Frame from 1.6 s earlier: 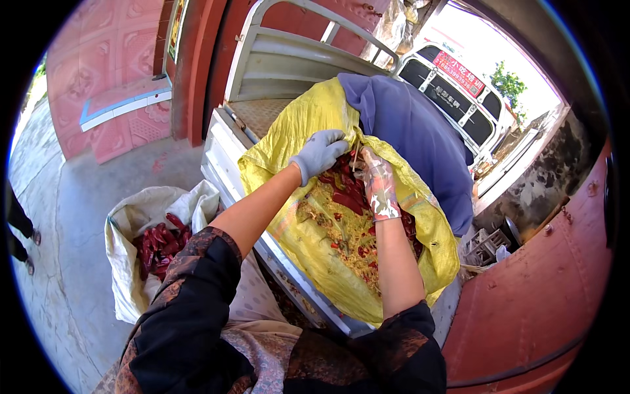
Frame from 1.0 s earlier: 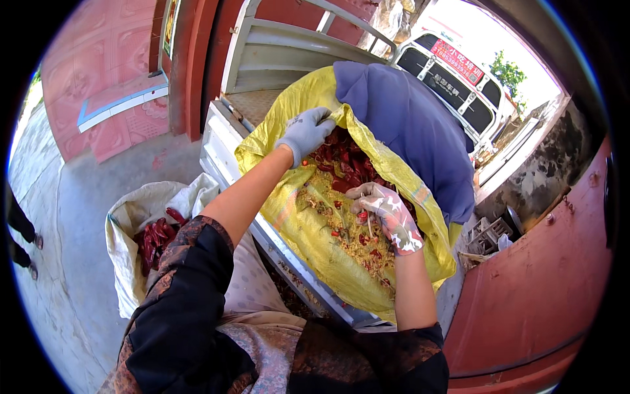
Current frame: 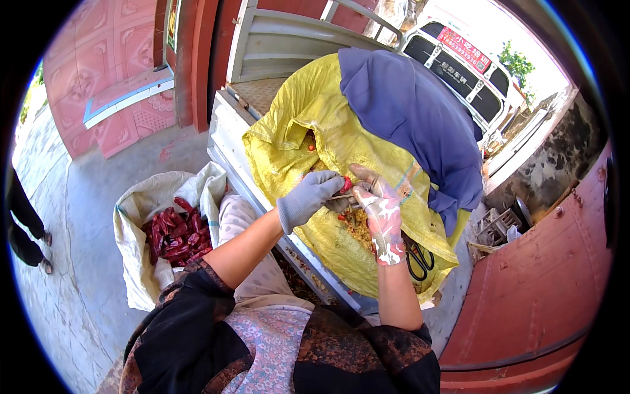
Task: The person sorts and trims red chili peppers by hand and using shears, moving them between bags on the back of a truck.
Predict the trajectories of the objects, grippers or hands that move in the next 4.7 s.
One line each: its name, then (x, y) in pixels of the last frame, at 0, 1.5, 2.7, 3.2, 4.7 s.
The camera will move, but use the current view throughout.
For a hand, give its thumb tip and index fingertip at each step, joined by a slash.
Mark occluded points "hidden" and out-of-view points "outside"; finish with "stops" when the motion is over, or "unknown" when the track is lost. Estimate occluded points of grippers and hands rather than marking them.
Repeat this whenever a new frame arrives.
small red chili pepper: (345, 184) (305, 192) (317, 205) (266, 195) (271, 205)
left hand: (346, 179)/(350, 193) (299, 187)/(301, 198) (315, 205)/(311, 215) (267, 195)/(260, 202) (268, 204)/(261, 214)
right hand: (357, 185)/(356, 174) (342, 241)/(342, 241) (330, 199)/(327, 201) (340, 233)/(340, 232) (319, 206)/(317, 209)

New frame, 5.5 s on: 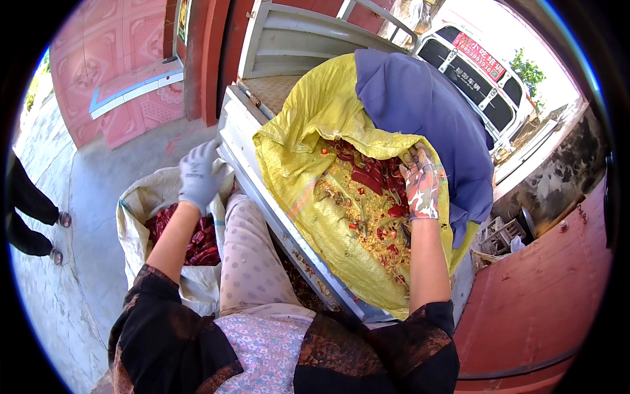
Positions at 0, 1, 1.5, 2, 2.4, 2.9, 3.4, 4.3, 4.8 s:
yellow woven sack: (352, 185) (352, 149) (339, 107) (339, 126) (351, 151) (360, 170) (372, 172) (366, 184) (367, 186)
left hand: (220, 167)/(216, 146) (346, 71)/(354, 64) (361, 93)/(381, 76) (359, 86)/(373, 69) (363, 85)/(372, 72) (366, 109)/(368, 99) (351, 100)/(353, 91) (355, 178)/(357, 165) (352, 196)/(355, 181)
right hand: (423, 153)/(417, 147) (337, 109)/(338, 99) (334, 115)/(337, 107) (350, 129)/(352, 116) (375, 165)/(373, 148) (400, 163)/(396, 144) (516, 157)/(490, 147) (421, 183)/(440, 173) (449, 202)/(445, 201)

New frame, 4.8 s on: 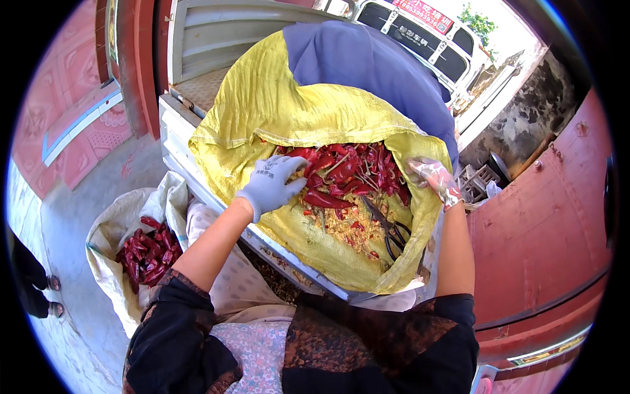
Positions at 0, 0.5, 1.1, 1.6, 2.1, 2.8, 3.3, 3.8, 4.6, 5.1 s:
bunch of red chili peppers: (327, 200) (327, 200) (334, 191) (309, 220) (314, 234) (325, 226) (321, 230) (318, 234) (287, 236) (277, 228)
left hand: (302, 181)/(303, 164) (308, 225)/(309, 214) (311, 209)/(308, 201) (314, 209)/(321, 210) (338, 249)/(336, 230) (330, 237)/(328, 236) (335, 236)/(339, 232) (327, 239)/(325, 248) (305, 236)/(304, 241) (297, 224)/(294, 236)
right hand: (411, 166)/(407, 165) (345, 205)/(348, 191) (341, 208)/(352, 200) (322, 223)/(333, 219) (327, 225)/(326, 216) (344, 205)/(330, 205) (334, 216)/(337, 225) (328, 220)/(328, 221) (339, 190)/(337, 181) (313, 177)/(316, 172)

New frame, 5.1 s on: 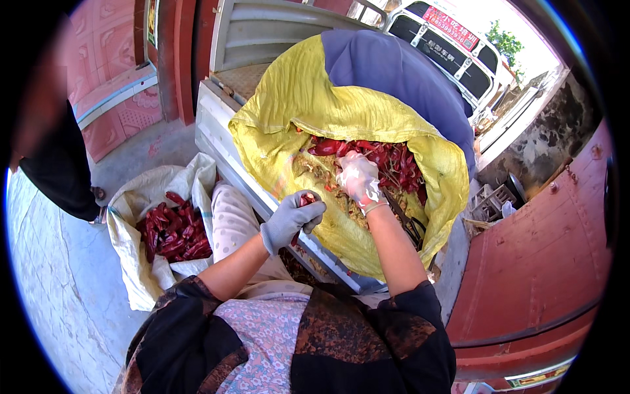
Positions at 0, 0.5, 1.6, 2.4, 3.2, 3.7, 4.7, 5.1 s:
bunch of red chili peppers: (305, 205) (317, 178) (333, 201) (341, 232) (350, 235) (340, 223) (358, 229) (355, 227)
left hand: (323, 205)/(319, 215) (334, 171)/(337, 172) (345, 206)/(348, 200) (346, 240)/(343, 245) (366, 243)/(362, 252) (351, 230)/(354, 235) (377, 240)/(377, 242) (367, 240)/(366, 241)
right hand: (340, 169)/(343, 165) (362, 163)/(365, 164) (350, 200)/(349, 190) (370, 226)/(363, 224) (369, 226)/(364, 226) (460, 206)/(465, 194) (377, 231)/(381, 220) (367, 224)/(372, 223)

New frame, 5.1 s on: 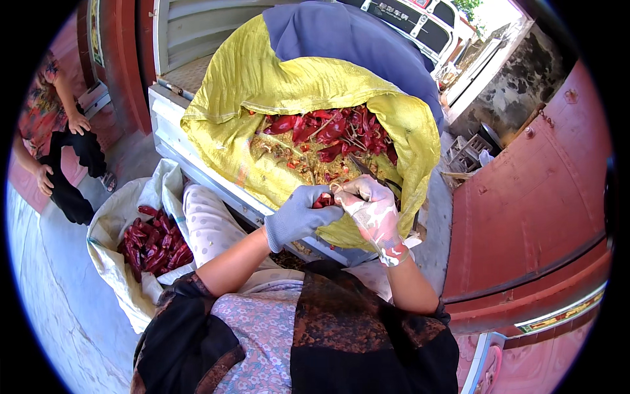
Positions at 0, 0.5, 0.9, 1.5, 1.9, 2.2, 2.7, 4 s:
bunch of red chili peppers: (324, 201) (307, 193) (288, 197) (294, 176) (309, 180) (310, 188) (307, 182) (309, 199)
left hand: (340, 212)/(339, 213) (322, 202)/(327, 201) (302, 201)/(305, 204) (316, 176)/(316, 173) (322, 183)/(318, 176) (326, 195)/(324, 181) (323, 185)/(324, 173) (320, 199)/(321, 204)
right hand: (337, 196)/(341, 193) (352, 180)/(342, 186) (335, 164)/(333, 143) (340, 159)/(341, 143) (331, 172)/(326, 160) (334, 176)/(330, 172) (324, 166)/(323, 164) (326, 187)/(324, 187)

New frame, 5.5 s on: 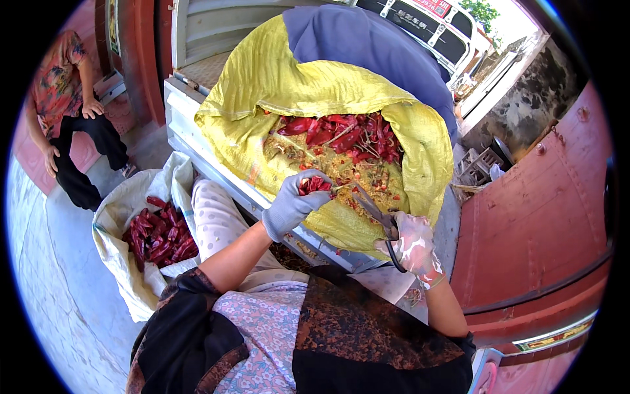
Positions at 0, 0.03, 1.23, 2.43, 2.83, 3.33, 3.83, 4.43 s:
black-handled shears: (384, 223) (383, 223) (361, 239) (363, 223) (360, 231) (356, 233) (358, 228) (355, 236)
bunch of red chili peppers: (314, 186) (314, 186) (320, 191) (314, 199) (309, 201) (315, 203) (310, 214) (305, 211)
left hand: (326, 196)/(331, 187) (327, 196)/(331, 186) (333, 195)/(337, 192) (327, 207)/(331, 204) (324, 207)/(321, 209) (326, 198)/(326, 206) (319, 200)/(315, 217) (317, 209)/(319, 219)
right hand: (375, 245)/(396, 222) (374, 247)/(396, 222) (350, 257)/(345, 255) (350, 250)/(381, 217) (347, 248)/(371, 241) (371, 236)/(352, 270) (347, 253)/(371, 230) (349, 253)/(365, 248)

